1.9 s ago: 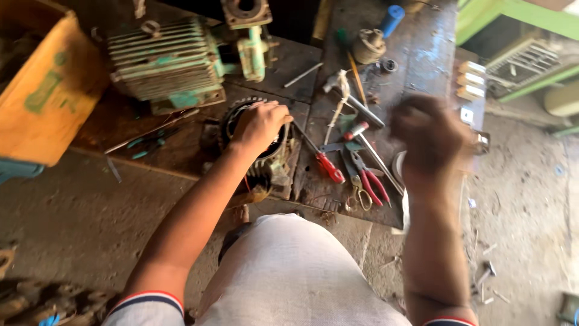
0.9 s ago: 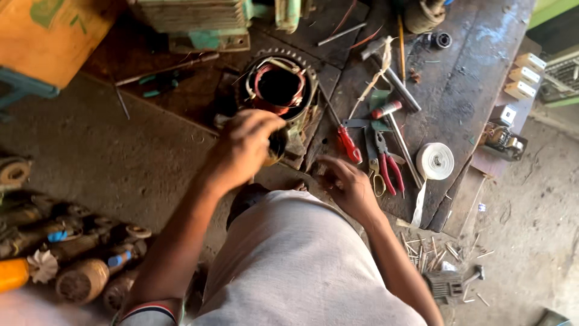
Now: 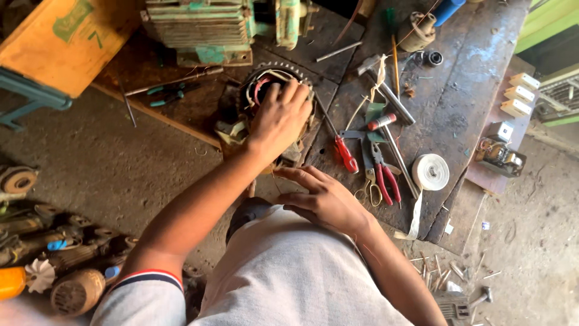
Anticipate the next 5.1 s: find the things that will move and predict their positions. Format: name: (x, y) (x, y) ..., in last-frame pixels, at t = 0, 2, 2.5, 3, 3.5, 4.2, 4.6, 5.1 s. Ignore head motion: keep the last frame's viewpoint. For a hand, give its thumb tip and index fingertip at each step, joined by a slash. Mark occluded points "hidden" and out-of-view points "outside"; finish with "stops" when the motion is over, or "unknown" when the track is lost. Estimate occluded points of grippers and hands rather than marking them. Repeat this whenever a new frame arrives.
copper lead wire: (275, 181) hidden (261, 138) (337, 169) (311, 134) hidden hidden hidden
left hand: (306, 114)/(303, 103) (247, 130)/(251, 123) (263, 140)/(260, 132) (274, 137)/(269, 131) (294, 133)/(291, 129) (288, 106)/(274, 107) (292, 108)/(277, 107) (313, 75)/(309, 67)
right hand: (292, 209)/(276, 200) (378, 299)/(399, 288) (266, 157)/(272, 140) (415, 218)/(413, 223) (328, 167)/(331, 148) (320, 118)/(321, 119) (333, 136)/(330, 138) (327, 64)/(320, 48)

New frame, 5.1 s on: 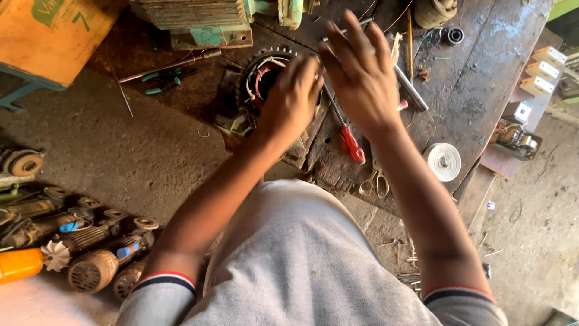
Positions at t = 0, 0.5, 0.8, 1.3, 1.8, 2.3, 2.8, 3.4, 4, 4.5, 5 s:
copper lead wire: hidden hidden (334, 109) (333, 100) hidden hidden hidden hidden hidden hidden (299, 53)
copper lead wire: hidden hidden hidden hidden hidden hidden (143, 66) (169, 42) stops
left hand: (322, 78)/(318, 69) (321, 92)/(317, 83) (320, 92)/(313, 86) (318, 87)/(320, 81) (212, 140)/(211, 133) (188, 86)/(203, 78) (4, 58)/outside (52, 31)/(63, 41) (181, 91)/(189, 77) (251, 93)/(251, 69) (287, 99)/(281, 89)
right hand: (338, 66)/(330, 49) (351, 116)/(350, 112) (346, 124)/(345, 119) (350, 120)/(350, 119) (377, 147)/(388, 124) (382, 167)/(386, 155) (388, 171)/(394, 161) (348, 177)/(358, 163) (329, 188)/(339, 175) (333, 183)/(341, 172) (356, 170)/(360, 156)

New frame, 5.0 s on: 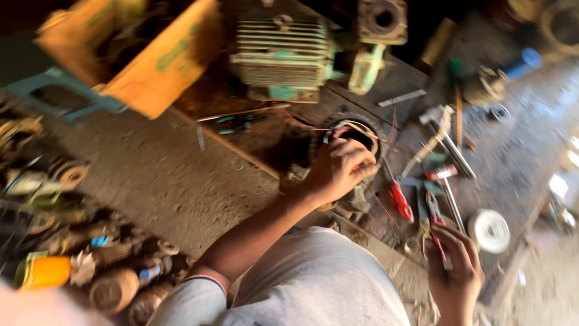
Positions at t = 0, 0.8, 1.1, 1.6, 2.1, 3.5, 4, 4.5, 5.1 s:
thick cream insulation sleeve: hidden hidden hidden hidden hidden (470, 260) hidden hidden (427, 189)
thin white insulation sleeve: hidden hidden hidden hidden hidden (496, 271) outside hidden hidden
copper lead wire: (391, 136) hidden hidden hidden hidden (310, 162) stops
left hand: (376, 171)/(371, 163) (233, 187)/(235, 179) (230, 175)/(232, 171) (174, 144)/(178, 139) (48, 169)/(37, 164) (447, 258)/(444, 250) unknown
right hand: (430, 241)/(436, 229) (457, 236)/(461, 231) (470, 234)/(474, 231) (463, 226)/(469, 226) (438, 213)/(442, 209) (486, 279)/(486, 269) outside outside (502, 302)/(505, 293)

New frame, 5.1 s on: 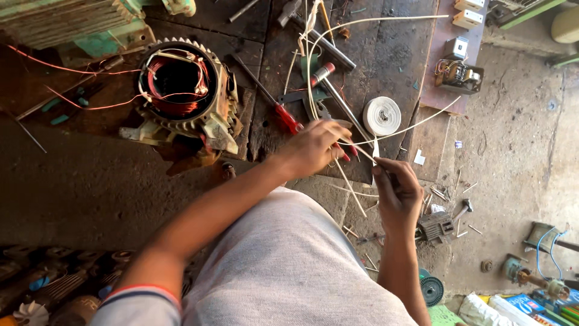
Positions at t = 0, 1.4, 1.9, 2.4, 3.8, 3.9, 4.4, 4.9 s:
thin white insulation sleeve: (403, 129) (230, 181) (201, 105) (275, 41) (313, 39) stops
thin white insulation sleeve: hidden (172, 177) (131, 100) (22, 28) (340, 185) (324, 180) (213, 137) (177, 124)
left hand: (343, 153)/(346, 132) (116, 163)/(116, 157) outside outside (225, 210)/(215, 204) (237, 198)/(228, 191) (145, 131)/(137, 120) (182, 134)/(181, 113)
right hand: (375, 170)/(375, 161) (225, 200)/(222, 191) (388, 215)/(395, 206) (294, 43)/(301, 31) (453, 170)/(451, 159) (415, 172)/(414, 152) (248, 150)/(239, 138) (193, 140)/(182, 127)

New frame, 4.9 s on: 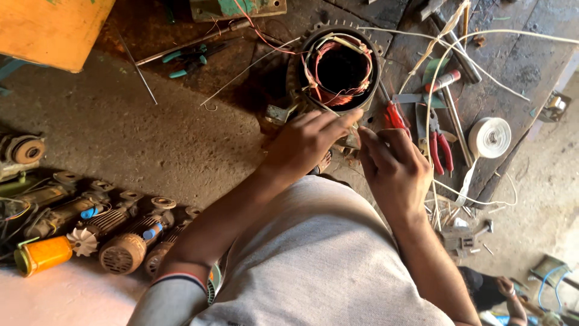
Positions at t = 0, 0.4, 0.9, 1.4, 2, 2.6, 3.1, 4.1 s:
brass-handled scissors: (422, 138) (422, 138) (422, 138) (422, 138) (419, 154) (395, 181) (398, 181) (391, 167)
thin white insulation sleeve: (348, 124) (361, 151) (353, 176) (410, 196) (464, 109) (463, 132) (465, 123) (542, 198)
left hand: (344, 133)/(354, 114) (337, 135)/(343, 130) (343, 156)/(357, 138) (407, 195)/(413, 192) (478, 120)/(471, 119) (401, 158)/(395, 154) (397, 155)/(392, 152) (501, 231)/(504, 225)
right hand: (363, 144)/(361, 131) (381, 174)/(380, 162) (357, 197)/(368, 189) (412, 203)/(428, 204) (417, 169)/(424, 168) (404, 209)/(407, 214) (408, 207)/(412, 211) (458, 208)/(445, 188)

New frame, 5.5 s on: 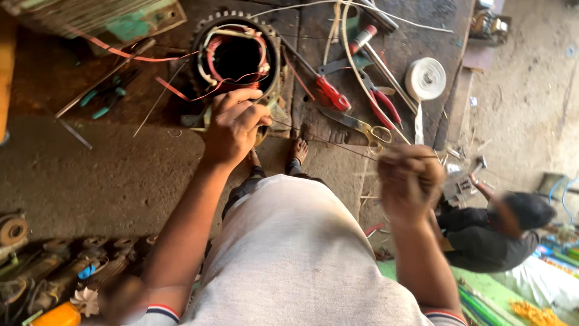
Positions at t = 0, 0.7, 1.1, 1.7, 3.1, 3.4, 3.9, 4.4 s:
thin white insulation sleeve: hidden (395, 209) (436, 199) (434, 182) (573, 261) (568, 268) (553, 236) (498, 192)
copper lead wire: (330, 143) (372, 159) (362, 157) (352, 154) (381, 148) (378, 146) (431, 173) (388, 152)
left hand: (262, 112)/(266, 115) (358, 112)/(350, 113) outside (317, 119)/(319, 99) (467, 217)/(457, 205) (464, 216)/(454, 203) (391, 175)/(392, 158) (378, 158)/(369, 149)
right hand: (412, 169)/(404, 166) (430, 193)/(412, 202) (438, 212)/(415, 207) (432, 186)/(435, 174) (504, 236)/(517, 231) (495, 230)/(509, 229) (460, 197)/(477, 197) (389, 164)/(398, 157)

